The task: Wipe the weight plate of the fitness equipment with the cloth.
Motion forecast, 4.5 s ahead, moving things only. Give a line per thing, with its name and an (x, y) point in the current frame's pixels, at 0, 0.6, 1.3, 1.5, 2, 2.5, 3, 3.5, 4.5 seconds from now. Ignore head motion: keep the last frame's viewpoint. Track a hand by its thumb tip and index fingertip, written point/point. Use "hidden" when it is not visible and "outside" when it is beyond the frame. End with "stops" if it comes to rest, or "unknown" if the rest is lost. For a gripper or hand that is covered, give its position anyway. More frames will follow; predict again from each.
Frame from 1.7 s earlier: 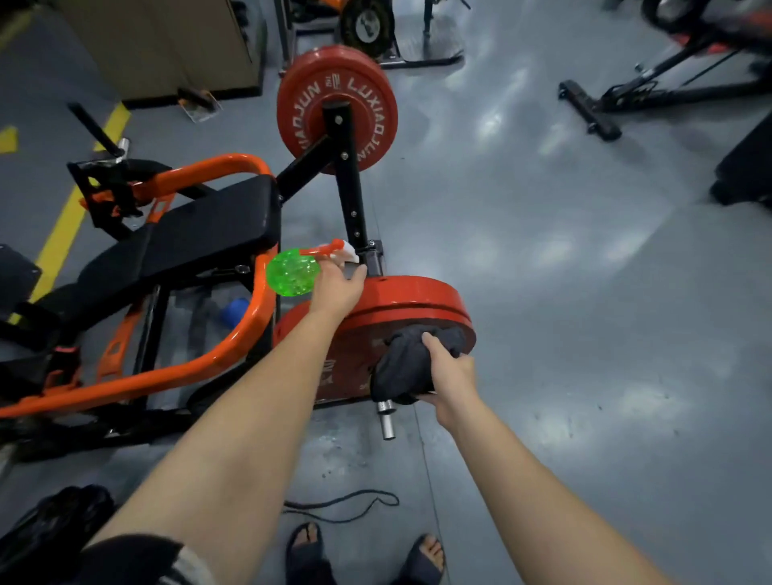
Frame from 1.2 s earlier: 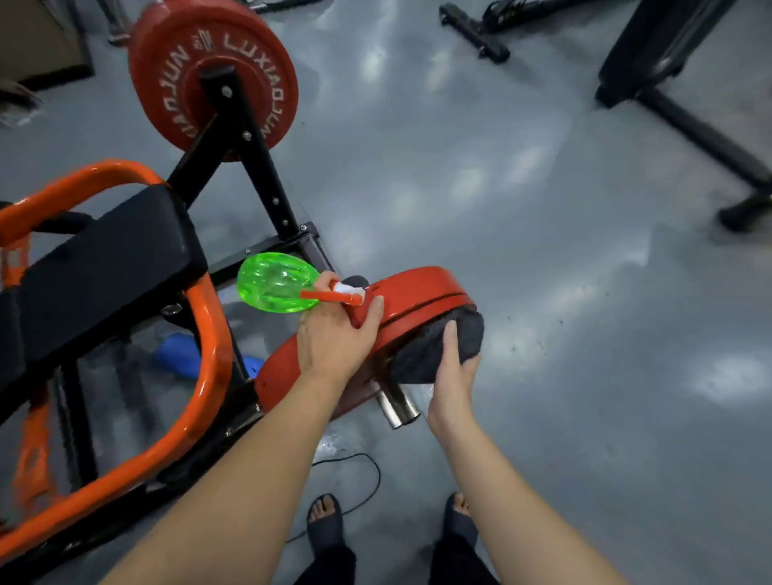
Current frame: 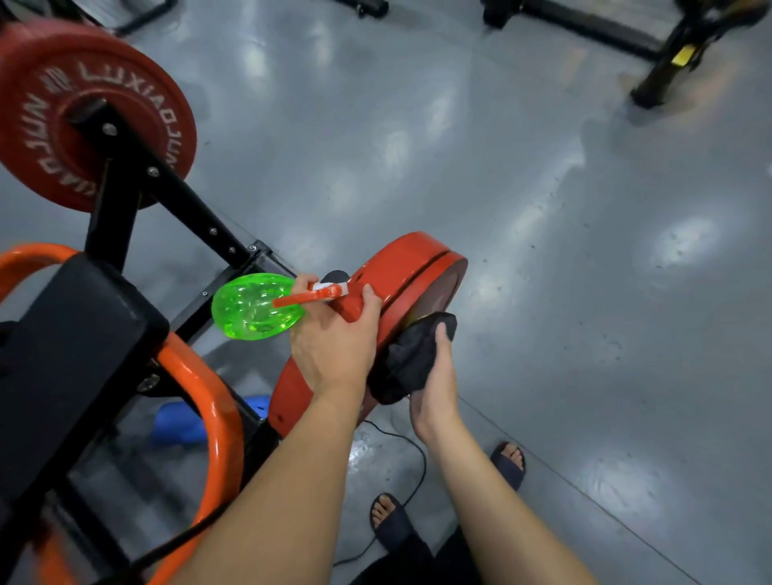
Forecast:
black and yellow cloth: (408, 357) (431, 320) (429, 303) (419, 323) (401, 353) (411, 349) (422, 329) (428, 328) (423, 336)
left hand: (363, 282)/(316, 279) (362, 283)/(316, 281) (361, 283)/(315, 278) (359, 284)/(313, 279) (356, 288)/(311, 281) (357, 286)/(311, 283) (352, 286)/(307, 284) (351, 287)/(312, 281) (339, 305)/(326, 313)
right hand: (430, 325)/(413, 328) (462, 288)/(434, 297) (447, 279)/(439, 286) (442, 302)/(431, 303) (424, 329)/(410, 329) (424, 331)/(415, 341) (442, 302)/(437, 305) (444, 315)/(437, 317) (438, 288)/(436, 294)

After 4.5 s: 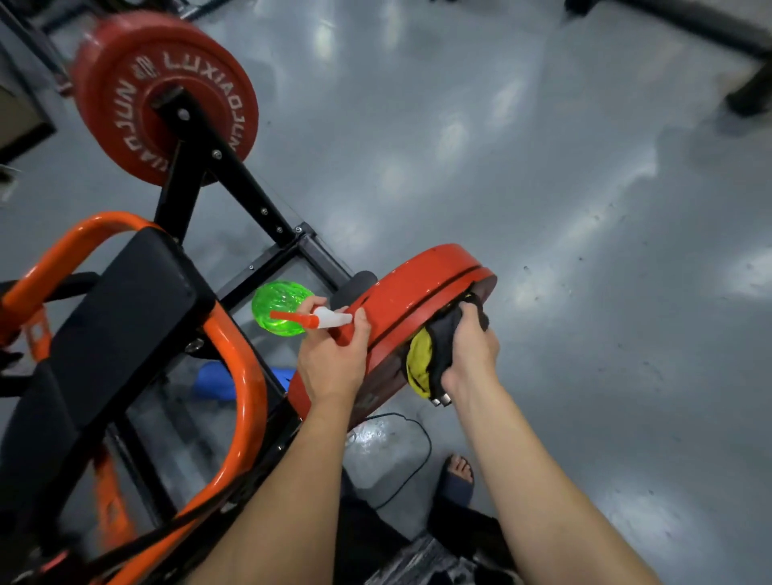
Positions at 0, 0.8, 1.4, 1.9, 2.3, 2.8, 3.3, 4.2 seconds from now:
green spray bottle: (292, 311) (298, 302) (325, 283) (323, 287) stops
black and yellow cloth: (437, 347) (440, 345) (434, 350) (437, 335) (442, 334) (405, 375) (449, 331) (427, 349)
left hand: (359, 310)/(347, 315) (368, 278)/(325, 291) (359, 286)/(337, 271) (358, 286)/(339, 277) (357, 288)/(340, 283) (361, 287)/(344, 284) (359, 286)/(344, 286) (355, 289)/(335, 283)
right hand: (457, 304)/(456, 308) (457, 327)/(447, 316) (459, 322)/(439, 325) (428, 336)/(445, 332) (451, 311)/(452, 313) (416, 355)/(405, 364) (458, 314)/(452, 312) (438, 336)/(436, 331)

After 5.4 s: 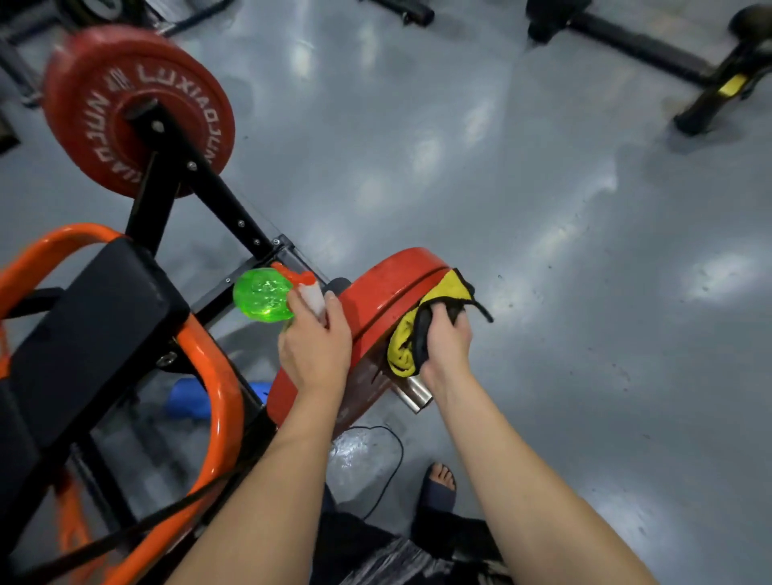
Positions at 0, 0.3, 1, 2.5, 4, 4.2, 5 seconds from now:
green spray bottle: (275, 294) (312, 275) (306, 281) (298, 288) stops
black and yellow cloth: (425, 320) (394, 363) (417, 302) (414, 348) (399, 366) (420, 331) (413, 342)
left hand: (326, 296)/(296, 290) (348, 286)/(329, 278) (337, 284)/(314, 275) (325, 299)/(315, 293) (327, 296)/(319, 292) (327, 296)/(314, 288) (328, 298)/(318, 294)
right hand: (430, 302)/(432, 294) (398, 353)/(401, 350) (390, 335)/(397, 325) (414, 343)/(411, 331) (408, 352)/(402, 349) (426, 327)/(423, 316) (415, 341)/(411, 339)

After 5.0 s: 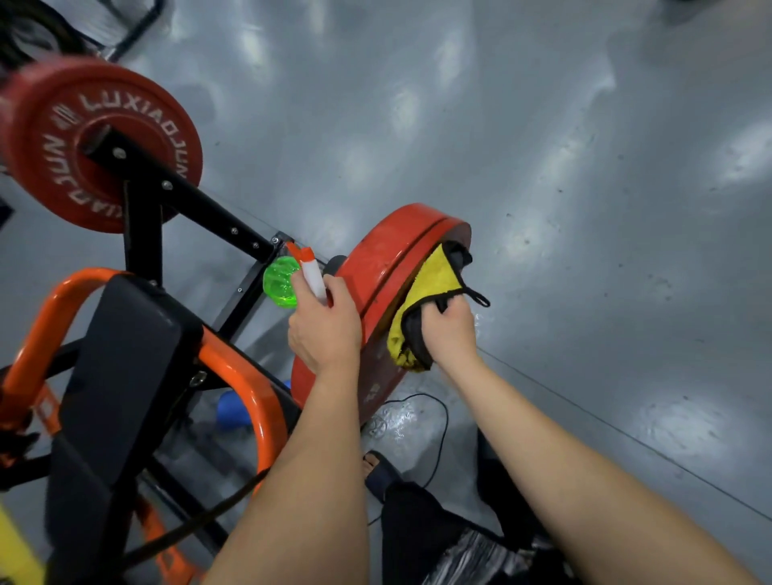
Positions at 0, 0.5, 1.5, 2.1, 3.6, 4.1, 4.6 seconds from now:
green spray bottle: (292, 279) (284, 300) (283, 278) (280, 293) (254, 311) (298, 256) (297, 260)
black and yellow cloth: (426, 302) (419, 323) (418, 289) (421, 317) (412, 317) (430, 303) (435, 289)
left hand: (324, 278)/(313, 277) (304, 311)/(296, 303) (325, 249)/(308, 266) (319, 268)/(299, 282) (297, 284)/(267, 296) (364, 236)/(308, 245) (367, 242)/(310, 253)
right hand: (428, 300)/(424, 299) (429, 313)/(423, 316) (411, 284)/(418, 292) (420, 279)/(412, 298) (416, 317)/(412, 318) (440, 276)/(433, 278) (443, 271)/(436, 271)

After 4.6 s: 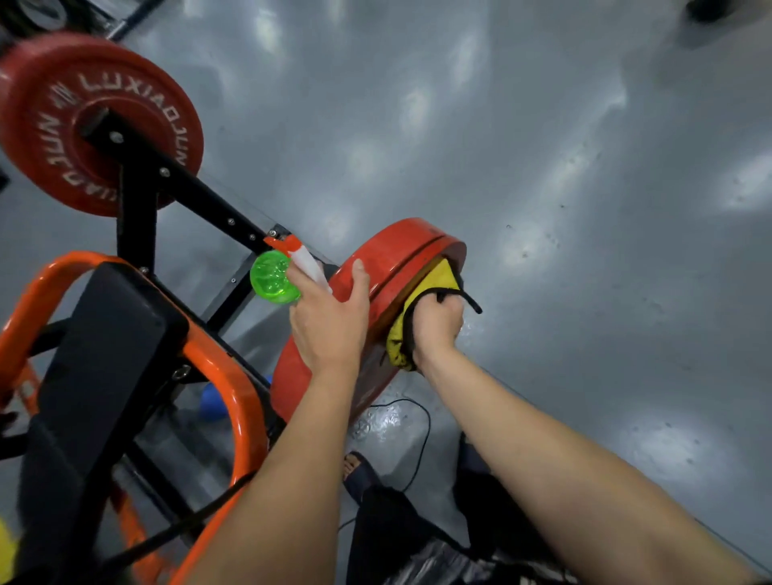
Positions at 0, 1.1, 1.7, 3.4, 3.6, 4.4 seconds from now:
green spray bottle: (283, 273) (238, 353) (248, 337) (262, 318) (248, 341) (281, 282)
black and yellow cloth: (423, 308) (413, 323) (382, 359) (420, 322) (422, 321) (393, 328)
pair of red weight plates: (372, 320) (360, 336) (359, 345) (366, 322) (370, 326) (361, 338)
left hand: (356, 260)/(298, 265) (279, 347)/(254, 338) (302, 293)/(262, 308) (299, 299)/(273, 304) (275, 330)/(259, 327) (338, 276)/(304, 267)
right hand: (432, 291)/(426, 290) (419, 302)/(417, 302) (389, 338)/(391, 331) (418, 296)/(410, 312) (425, 337)/(416, 339) (381, 357)/(396, 314)

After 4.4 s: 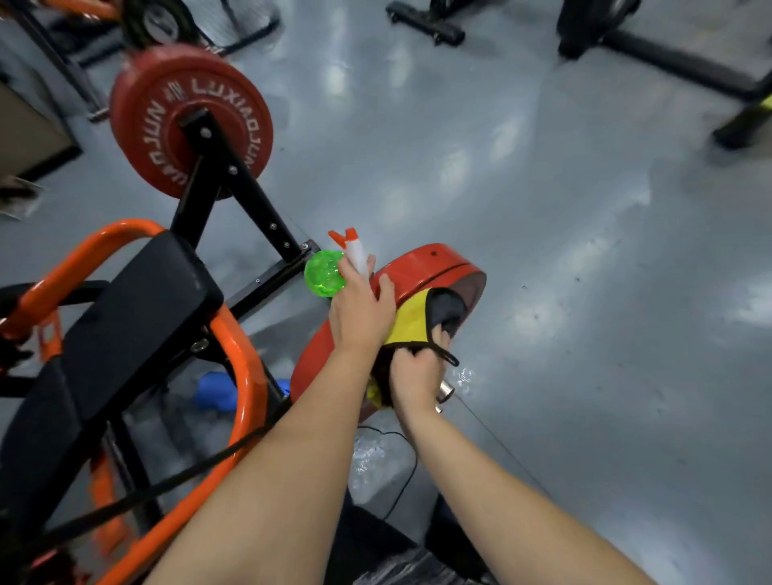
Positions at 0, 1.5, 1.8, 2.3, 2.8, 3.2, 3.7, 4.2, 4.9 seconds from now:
green spray bottle: (333, 268) (328, 269) (328, 269) (329, 269) (325, 274) (324, 275) (293, 309) (254, 346) (312, 289)
black and yellow cloth: (417, 330) (407, 355) (441, 296) (429, 324) (456, 306) (404, 360) (446, 315) (386, 364) (420, 339)
left hand: (382, 273)/(355, 261) (374, 278)/(346, 262) (373, 279)/(348, 263) (375, 278)/(348, 262) (370, 281)/(343, 266) (369, 283)/(344, 267) (334, 310)/(308, 297) (305, 314)/(263, 315) (364, 282)/(326, 271)
right hand: (404, 351)/(420, 321) (433, 307)/(404, 314) (452, 273)/(462, 268) (453, 284)/(434, 300) (475, 251)/(460, 279) (435, 308)/(405, 324) (463, 266)/(449, 294) (388, 342)/(386, 342) (450, 289)/(429, 303)

